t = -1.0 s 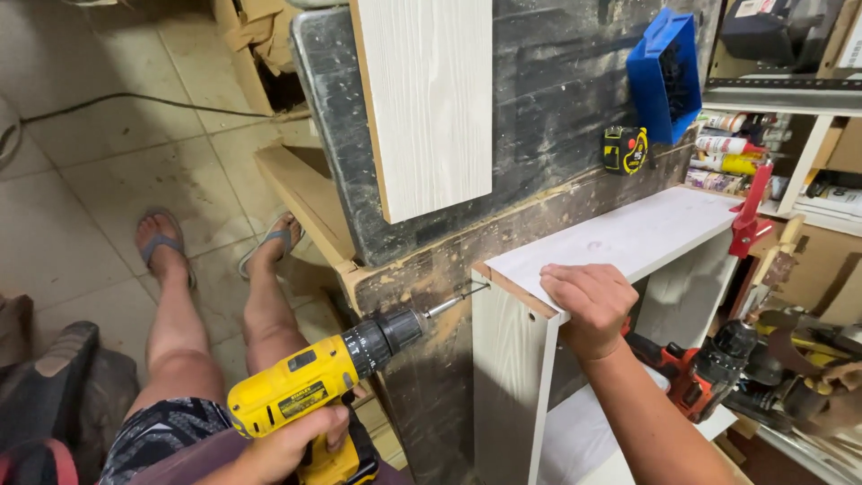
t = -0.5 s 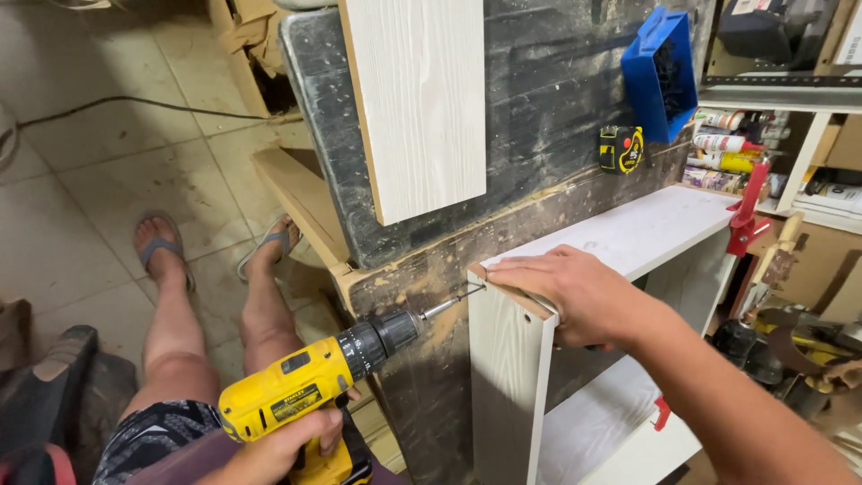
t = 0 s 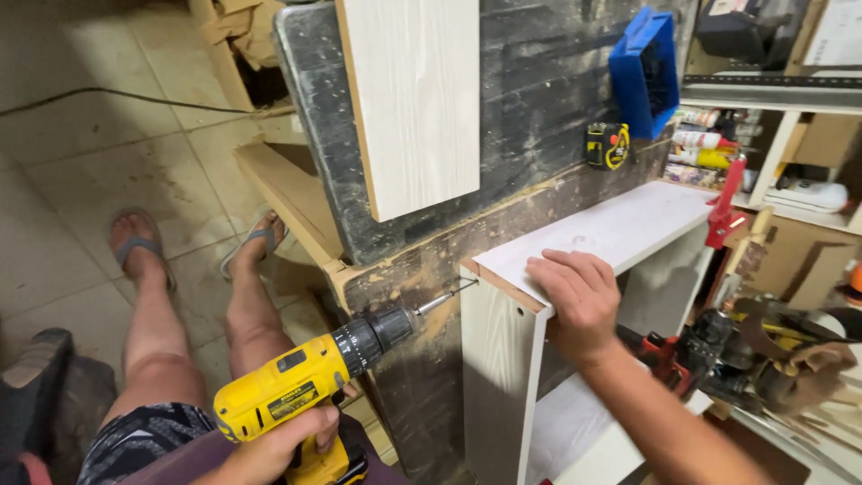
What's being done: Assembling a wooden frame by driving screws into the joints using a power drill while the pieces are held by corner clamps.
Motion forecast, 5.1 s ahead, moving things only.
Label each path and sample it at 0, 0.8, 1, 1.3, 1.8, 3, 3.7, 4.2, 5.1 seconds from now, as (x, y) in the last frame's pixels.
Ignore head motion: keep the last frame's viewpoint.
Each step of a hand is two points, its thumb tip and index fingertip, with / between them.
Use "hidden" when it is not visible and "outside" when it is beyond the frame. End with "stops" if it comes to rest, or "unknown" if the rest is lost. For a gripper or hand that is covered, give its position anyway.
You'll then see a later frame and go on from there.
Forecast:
yellow cordless drill: (296, 383) (290, 385) (290, 385) (292, 384) (300, 379) (311, 366) (319, 370) (325, 358) (221, 307)
left hand: (335, 410)/(350, 394) (332, 411)/(348, 394) (332, 413)/(347, 399) (334, 413)/(346, 405) (346, 410)/(351, 403) (354, 391)/(354, 397) (359, 390)/(361, 390) (366, 385)/(370, 386) (264, 331)/(243, 299)
right hand: (537, 277)/(531, 270) (556, 300)/(545, 291) (559, 297)/(546, 292) (560, 299)/(546, 294) (557, 304)/(544, 296) (556, 296)/(543, 289) (543, 283)/(537, 278) (543, 288)/(542, 283) (568, 329)/(579, 310)

